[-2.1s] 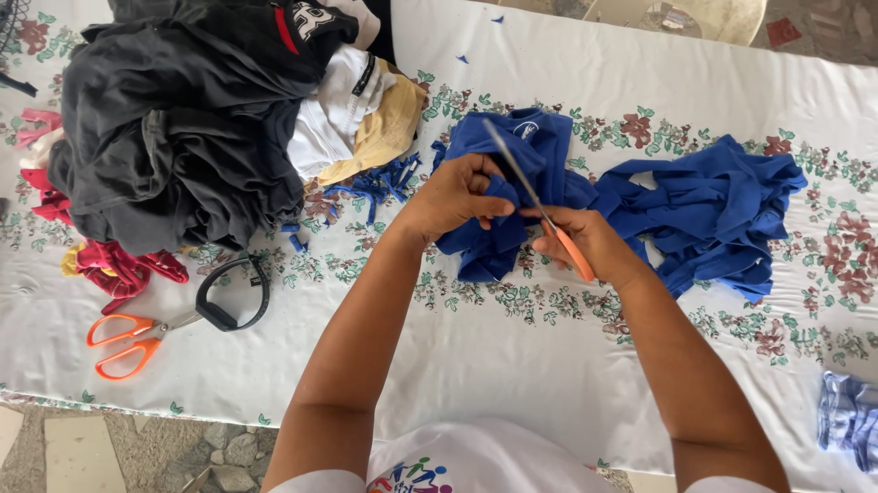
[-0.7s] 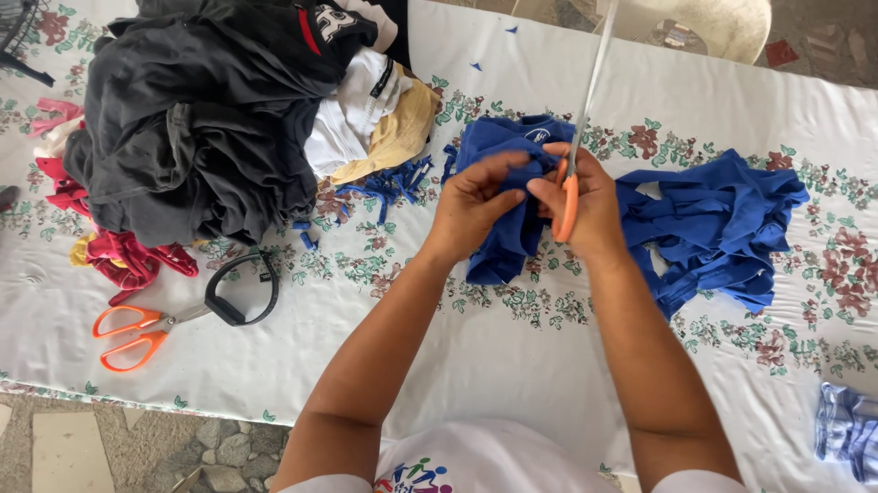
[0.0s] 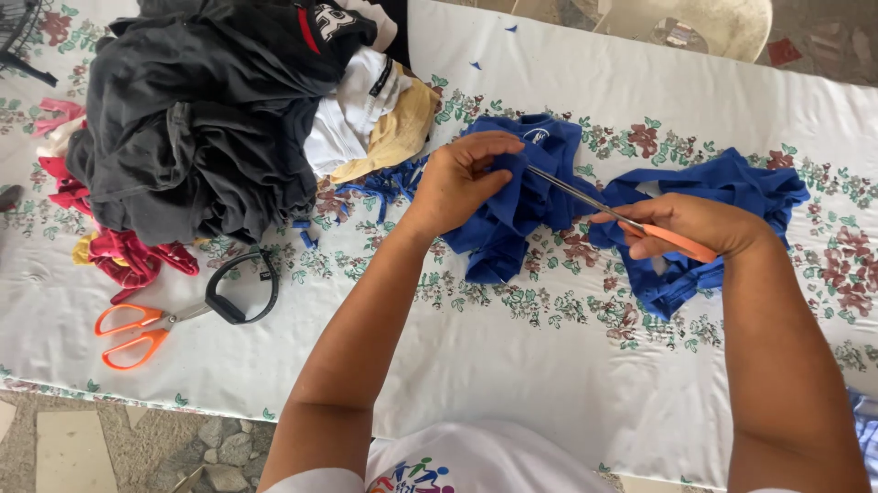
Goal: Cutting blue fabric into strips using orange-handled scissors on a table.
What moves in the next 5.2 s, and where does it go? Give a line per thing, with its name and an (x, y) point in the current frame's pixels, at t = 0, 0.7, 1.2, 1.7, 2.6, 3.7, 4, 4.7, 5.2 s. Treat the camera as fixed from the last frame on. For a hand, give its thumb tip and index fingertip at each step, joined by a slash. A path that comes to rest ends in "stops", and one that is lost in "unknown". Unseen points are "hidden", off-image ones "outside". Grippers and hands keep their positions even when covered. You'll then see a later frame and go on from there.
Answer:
long orange-handled scissors: (617, 219) (616, 216) (605, 218) (579, 181) (734, 160) (572, 189) (573, 201) (627, 177) (559, 217)
partly cut blue shirt: (519, 189) (523, 187) (523, 190) (512, 188) (505, 176) (505, 186) (507, 188) (507, 182) (506, 176)
left hand: (504, 175)/(520, 146) (523, 198)/(543, 159) (536, 213)/(543, 122) (531, 199)/(511, 112) (490, 208)/(495, 195) (484, 144)/(528, 131) (463, 132)/(500, 111) (510, 225)/(498, 215) (525, 207)/(538, 187)
right hand: (630, 258)/(590, 223) (628, 245)/(596, 224) (625, 268)/(578, 225) (573, 230)/(556, 191) (658, 172)/(689, 154) (516, 226)/(542, 198) (513, 252)/(536, 224) (562, 227)/(586, 181) (515, 271)/(529, 229)

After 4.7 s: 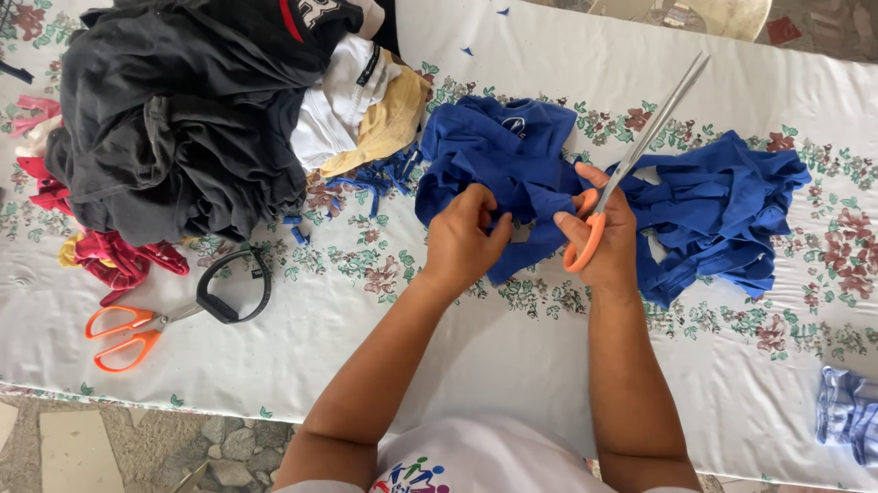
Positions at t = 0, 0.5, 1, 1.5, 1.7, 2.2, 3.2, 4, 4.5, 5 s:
long orange-handled scissors: (621, 167) (554, 210) (691, 170) (587, 176) (592, 177) (595, 181) (557, 230) (563, 229) (579, 174) (620, 160)
left hand: (503, 219)/(491, 209) (518, 201)/(531, 180) (523, 220)/(531, 219) (526, 226)/(516, 221) (526, 226)/(520, 217) (529, 228)/(526, 218) (517, 202)/(499, 142) (510, 203)/(490, 139) (522, 206)/(515, 182) (524, 202)/(524, 195)
right hand: (557, 220)/(580, 172) (509, 265)/(522, 223) (613, 188)/(643, 180) (540, 226)/(562, 203) (544, 229)/(563, 206) (545, 230)/(562, 206) (564, 284)/(544, 223) (569, 275)/(553, 236) (545, 223)/(545, 189) (549, 204)/(574, 175)

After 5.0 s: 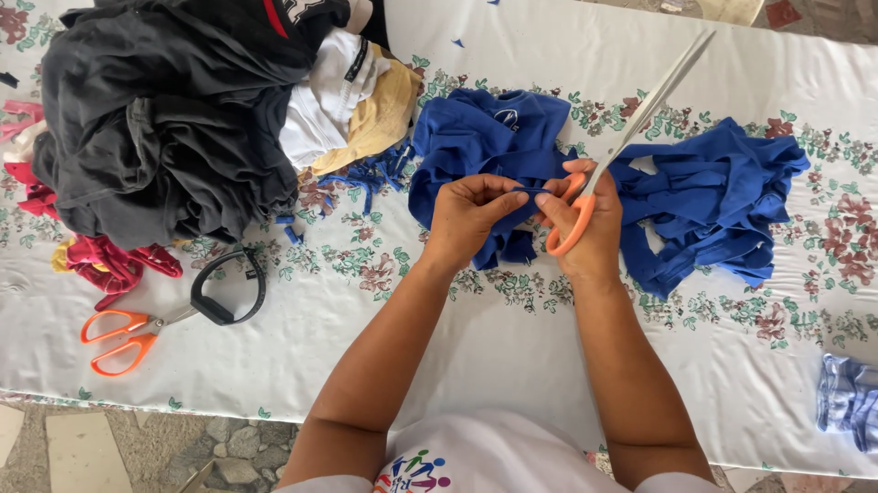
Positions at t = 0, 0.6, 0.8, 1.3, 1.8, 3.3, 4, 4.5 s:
long orange-handled scissors: (615, 151) (610, 161) (607, 163) (595, 154) (615, 158) (549, 225) (550, 227) (555, 236)
left hand: (518, 195)/(518, 189) (522, 194)/(518, 190) (523, 199)/(520, 190) (518, 202)/(519, 199) (530, 215)/(531, 211) (523, 196)/(497, 134) (523, 212)/(494, 123) (515, 221)/(486, 126)
right hand: (543, 198)/(568, 167) (532, 202)/(563, 173) (536, 204)/(561, 172) (538, 204)/(562, 163) (547, 206)/(568, 175) (545, 278)/(540, 226) (552, 288)/(544, 223) (564, 289)/(554, 235)

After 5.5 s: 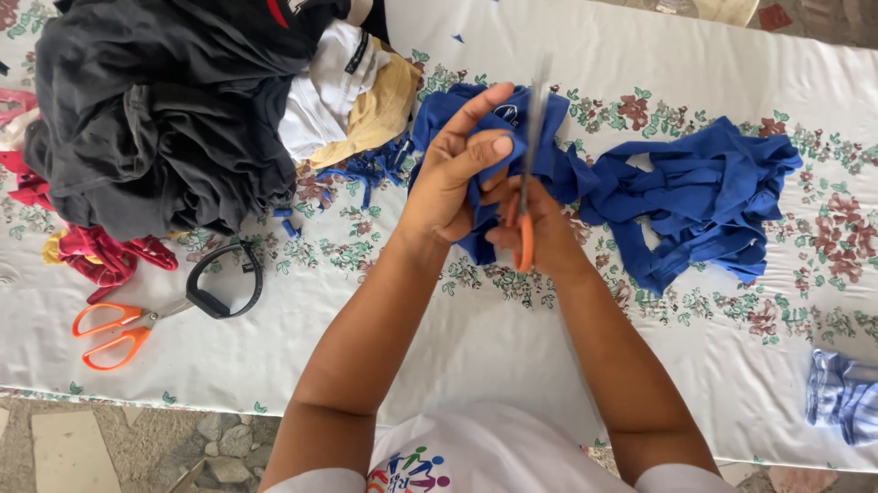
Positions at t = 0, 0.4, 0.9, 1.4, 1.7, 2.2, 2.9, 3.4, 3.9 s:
long orange-handled scissors: (528, 171) (558, 144) (542, 167) (659, 163) (584, 154) (569, 153) (584, 154) (569, 159) (610, 146)
left hand: (508, 148)/(508, 92) (476, 112)/(485, 78) (492, 80)/(485, 45) (491, 163)/(493, 129) (521, 208)/(542, 168) (554, 224)/(556, 162) (477, 235)/(479, 225) (523, 210)/(521, 196) (510, 194)/(512, 183)
right hand: (492, 238)/(504, 201) (500, 199)/(523, 167) (491, 237)/(508, 187) (592, 215)/(604, 178) (548, 210)/(558, 180) (545, 214)/(552, 182) (561, 210)/(564, 180) (542, 216)/(550, 181) (565, 198)/(579, 168)

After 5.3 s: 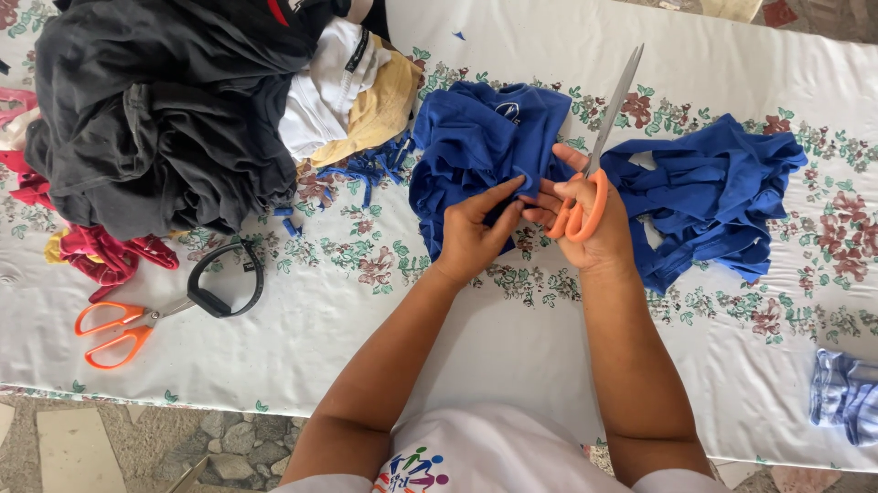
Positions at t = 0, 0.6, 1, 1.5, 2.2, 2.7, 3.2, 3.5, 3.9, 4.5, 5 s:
long orange-handled scissors: (595, 153) (590, 162) (599, 152) (603, 154) (608, 150) (605, 149) (599, 151) (595, 155) (588, 170) (592, 162) (604, 153)
left hand: (517, 205)/(518, 178) (504, 194)/(502, 173) (514, 201)/(517, 175) (514, 196)/(515, 173) (516, 195)/(519, 181) (518, 193)/(506, 154) (511, 186)/(509, 179) (507, 181)/(501, 173) (506, 186)/(494, 151) (511, 195)/(496, 151) (526, 209)/(520, 172)
right hand: (564, 183)/(558, 152) (542, 186)/(560, 160) (531, 190)/(559, 155) (535, 189)/(563, 161) (537, 186)/(565, 160) (535, 191)/(558, 176) (534, 189)/(555, 154) (524, 190)/(555, 153) (518, 193)/(554, 158) (530, 195)/(556, 147) (534, 195)/(559, 158)

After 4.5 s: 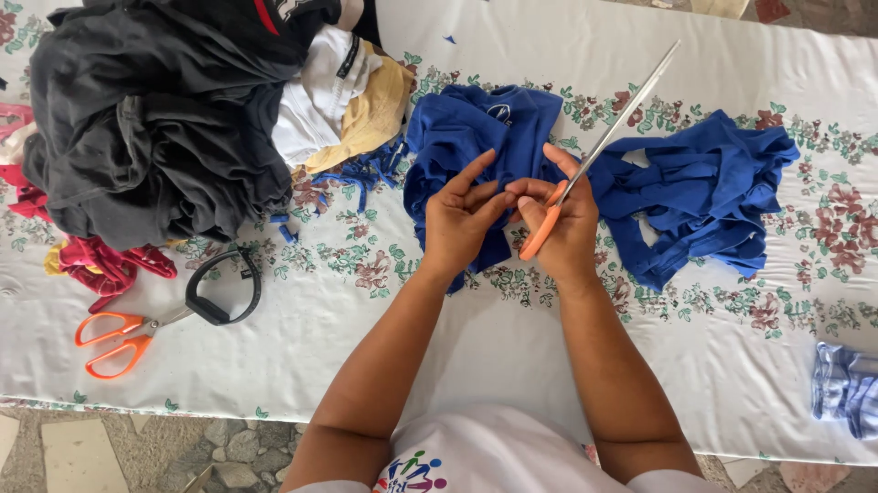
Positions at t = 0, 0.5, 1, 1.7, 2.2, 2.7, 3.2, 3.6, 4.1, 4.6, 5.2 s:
long orange-handled scissors: (587, 163) (599, 154) (576, 208) (550, 206) (552, 206) (559, 210) (556, 211) (559, 211) (560, 217) (557, 223) (580, 168)
left hand: (507, 197)/(492, 154) (522, 211)/(515, 174) (521, 198)/(521, 188) (525, 180)/(505, 117) (528, 178)/(501, 105) (526, 181)/(502, 107) (529, 195)/(511, 106) (523, 200)/(508, 105) (523, 208)/(510, 108) (517, 215)/(506, 116) (524, 186)/(483, 126)
right hand: (526, 197)/(551, 149) (530, 197)/(554, 160) (548, 223)/(551, 176) (540, 269)/(533, 198) (541, 259)/(536, 198) (552, 264)/(554, 204) (554, 266)/(557, 200) (560, 265)/(561, 202) (562, 268)/(559, 207) (566, 274)/(559, 218) (528, 208)/(543, 178)

